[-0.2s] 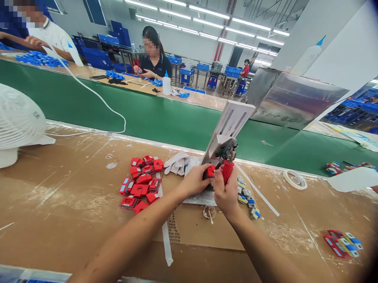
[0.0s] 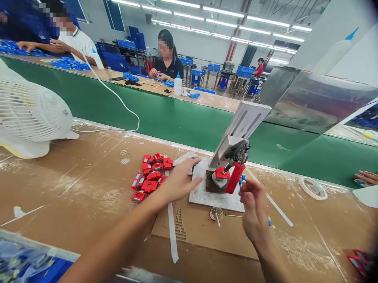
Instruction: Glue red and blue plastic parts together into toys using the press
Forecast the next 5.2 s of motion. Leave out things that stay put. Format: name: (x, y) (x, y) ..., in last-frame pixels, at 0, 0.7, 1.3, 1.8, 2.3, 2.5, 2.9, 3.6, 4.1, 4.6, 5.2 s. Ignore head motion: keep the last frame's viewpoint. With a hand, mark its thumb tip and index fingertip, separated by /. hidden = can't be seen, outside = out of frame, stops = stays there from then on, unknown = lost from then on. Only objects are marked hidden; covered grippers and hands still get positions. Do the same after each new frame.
red plastic toy body: (153, 202) (154, 201) (198, 186) (198, 185) (203, 192) (208, 200) (212, 210) (212, 210) (208, 208) (207, 202) (207, 202)
thin wooden glue stick: (235, 216) (230, 212) (226, 209) (224, 208) (231, 208) (236, 207) (225, 206) (223, 206) (224, 206) (226, 211) (232, 209)
left hand: (200, 177)/(202, 164) (151, 203)/(150, 189) (198, 186)/(192, 178) (196, 182)/(199, 186) (207, 200)/(202, 187) (211, 209)/(210, 196) (217, 221)/(219, 208) (217, 221)/(217, 207) (213, 216)/(214, 206) (209, 209)/(210, 200) (209, 210)/(212, 200)
right hand: (244, 190)/(240, 181) (222, 216)/(219, 221) (231, 208)/(232, 209) (230, 204)/(232, 204) (239, 203)/(244, 204) (245, 204)/(252, 205) (231, 204)/(238, 206) (231, 203)/(236, 207) (230, 205)/(235, 208) (231, 211)/(232, 214) (239, 207)/(244, 210)

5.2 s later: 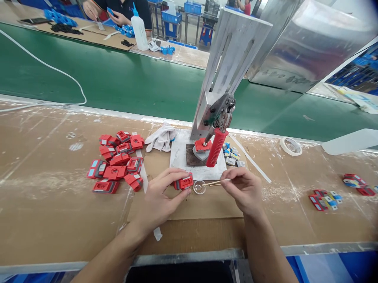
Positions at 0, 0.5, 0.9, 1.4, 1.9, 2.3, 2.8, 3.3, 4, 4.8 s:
red plastic toy body: (184, 182) (189, 187) (190, 188) (189, 187) (187, 187) (184, 187) (183, 188) (184, 188) (184, 188) (183, 185)
thin wooden glue stick: (214, 183) (204, 188) (203, 188) (203, 188) (204, 188) (205, 187) (205, 188) (204, 189) (205, 188) (218, 186)
left hand: (188, 188)/(191, 177) (194, 194)/(198, 185) (194, 194)/(198, 185) (193, 194)/(197, 185) (191, 192)/(196, 184) (188, 189)/(194, 184) stops
right hand: (221, 180)/(227, 182) (212, 184)/(220, 185) (210, 185)/(219, 186) (209, 186)/(218, 187) (210, 185)/(218, 186) (210, 186)/(217, 187) (211, 187)/(217, 191) (211, 187)/(219, 190) (210, 186)/(218, 190) (224, 187)/(231, 190)

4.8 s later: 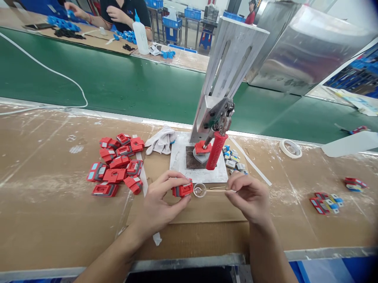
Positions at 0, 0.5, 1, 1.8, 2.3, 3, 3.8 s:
red press lever handle: (216, 151) (216, 151) (216, 151) (216, 151) (216, 151) (216, 151) (306, 80)
red plastic toy body: (183, 189) (179, 182) (178, 182) (182, 207) (187, 213) (188, 208) hidden
blue, grey and yellow toy part: hidden (238, 192) (243, 193) (182, 228) (189, 242) (187, 242) hidden
left hand: (187, 193)/(192, 186) (183, 191)/(182, 177) (186, 190)/(182, 174) (193, 224)/(194, 194) (197, 242)/(181, 186) (194, 244)/(192, 188) (186, 166)/(202, 163)
right hand: (224, 190)/(231, 194) (264, 179)/(261, 178) (243, 198)/(236, 190) (196, 221)/(178, 211) (202, 247)/(212, 219) (230, 240)/(216, 197) unknown

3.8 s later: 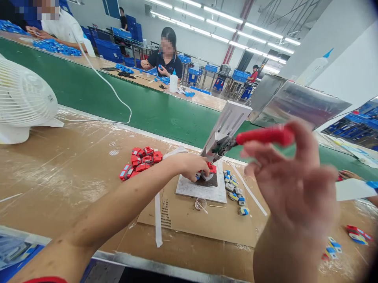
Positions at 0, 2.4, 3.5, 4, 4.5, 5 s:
red press lever handle: (265, 137) (227, 97) (227, 97) (230, 179) (224, 172) (219, 171)
red and blue assembled toy: (211, 168) (321, 246) (327, 239) stops
red plastic toy body: hidden (190, 160) (208, 166) stops
left hand: (194, 179)/(207, 179) (197, 170)/(192, 156) (210, 175)/(211, 164) (210, 176)/(211, 165) (209, 175)/(209, 166) (163, 185)/(164, 177)
right hand: (314, 159)/(277, 124) (309, 233)/(322, 233) (240, 173)/(245, 157) (230, 173)/(223, 164) (210, 168)/(213, 169) (211, 196)/(210, 195)

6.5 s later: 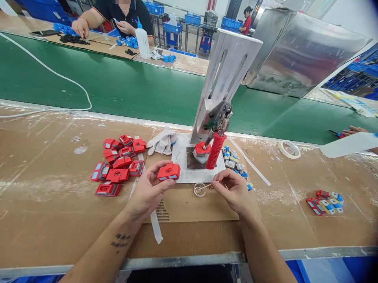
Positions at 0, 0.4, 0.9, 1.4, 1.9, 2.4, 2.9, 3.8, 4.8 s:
red plastic toy body: (169, 171) (173, 175) (183, 184) (192, 193) (192, 193) (181, 183) (185, 186) (188, 197) (184, 196)
thin wooden glue stick: (207, 186) (207, 186) (219, 186) (205, 189) (204, 190) (223, 186) (215, 188) (202, 192) (204, 189)
left hand: (177, 180)/(171, 162) (180, 182)/(174, 165) (189, 191)/(187, 175) (196, 201)/(195, 184) (194, 202)/(195, 184) (187, 190)/(184, 176) (187, 190)/(186, 180) (192, 201)/(197, 189) (187, 197)/(193, 187)
right hand: (212, 181)/(218, 184) (212, 181)/(219, 184) (230, 178)/(237, 183) (216, 184)/(224, 189) (213, 185)/(222, 189) (235, 179)/(241, 184) (227, 181)/(234, 186) (210, 186)/(219, 190) (214, 185)/(222, 191)

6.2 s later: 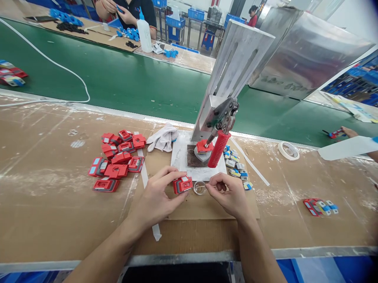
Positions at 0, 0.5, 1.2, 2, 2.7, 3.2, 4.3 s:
red plastic toy body: (182, 185) (187, 189) (186, 189) (184, 187) (176, 175) (178, 178) (185, 198)
thin wooden glue stick: (204, 185) (201, 191) (200, 192) (213, 186) (218, 186) (218, 186) hidden
blue, grey and yellow toy part: hidden hidden hidden hidden hidden (230, 164) (198, 188)
left hand: (184, 187)/(188, 176) (189, 191)/(194, 180) (187, 191)/(193, 182) (183, 190)/(190, 177) (180, 182)/(178, 166) (181, 184)/(179, 169) (192, 210)/(193, 188)
right hand: (208, 184)/(212, 189) (210, 187)/(220, 192) (208, 186)/(217, 191) (220, 183)/(229, 190) (233, 165)/(230, 165) (232, 166)/(228, 161) (199, 192)/(200, 182)

